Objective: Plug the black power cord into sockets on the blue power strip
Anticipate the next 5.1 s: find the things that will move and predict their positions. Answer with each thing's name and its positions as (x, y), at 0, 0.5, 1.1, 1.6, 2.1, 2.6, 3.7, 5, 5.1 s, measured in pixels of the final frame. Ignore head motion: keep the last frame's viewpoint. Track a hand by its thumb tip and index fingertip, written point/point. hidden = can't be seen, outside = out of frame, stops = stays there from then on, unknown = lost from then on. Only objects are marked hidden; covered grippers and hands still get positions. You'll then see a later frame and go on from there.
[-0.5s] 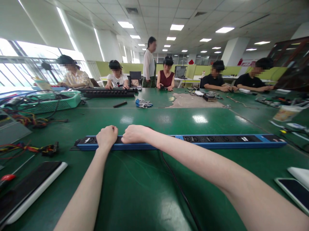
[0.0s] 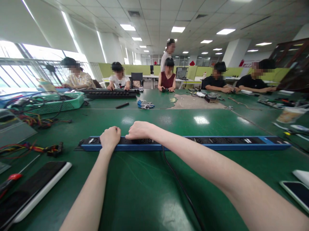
black power cord: (170, 167) (168, 167) (188, 179) (165, 182) (157, 183) (160, 182) (160, 181) (194, 184) (195, 183)
left hand: (119, 129)/(118, 131) (119, 129)/(118, 131) (149, 129)/(149, 127) (152, 133)/(152, 134) (153, 132)/(152, 135) (153, 132)/(152, 135) (153, 132)/(152, 134) (165, 133)/(165, 131) (177, 138)/(179, 135)
right hand: (133, 135)/(132, 137) (134, 123)/(132, 125) (167, 130)/(167, 128) (159, 136)/(161, 136) (158, 138)/(158, 134) (158, 138)/(158, 135) (159, 138)/(160, 135) (186, 137)/(185, 135) (185, 138)/(185, 135)

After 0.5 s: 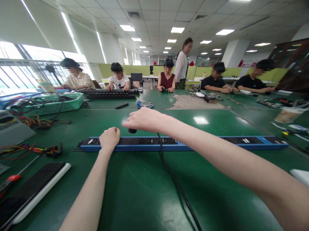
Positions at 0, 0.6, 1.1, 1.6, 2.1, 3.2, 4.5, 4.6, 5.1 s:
black power cord: (167, 167) (186, 179) (164, 182) (156, 183) (159, 183) (159, 181) (193, 184) stops
left hand: (119, 129)/(117, 132) (149, 130)/(148, 127) (152, 133)/(151, 135) (153, 133)/(151, 135) (153, 133)/(151, 135) (152, 133)/(152, 134) (164, 134)/(165, 132) (176, 139)/(178, 136) (182, 141)/(183, 140)
right hand: (133, 124)/(131, 126) (166, 131)/(166, 128) (159, 137)/(161, 136) (157, 139)/(157, 135) (157, 139)/(158, 136) (158, 138)/(159, 136) (185, 138)/(185, 136) stops

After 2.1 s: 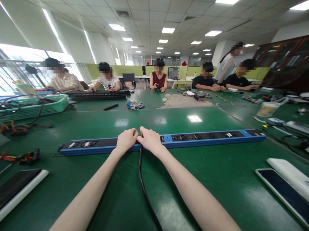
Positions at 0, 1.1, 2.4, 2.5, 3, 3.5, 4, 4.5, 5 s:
black power cord: (141, 181) (141, 180) (175, 179) (175, 178) (177, 179) (177, 177) (213, 170) (211, 175) (209, 178)
left hand: (137, 132)/(137, 134) (137, 132)/(137, 133) (148, 132)/(149, 130) (160, 136)/(162, 133) (166, 138)/(167, 137) (167, 138)/(169, 135) stops
right hand: (140, 137)/(141, 134) (141, 137)/(143, 134) (168, 135)/(168, 133) (167, 135)/(168, 133) (169, 135)/(168, 132) (169, 135)/(169, 133) (200, 120)/(202, 121) (195, 132)/(197, 132) (192, 134)/(193, 133)

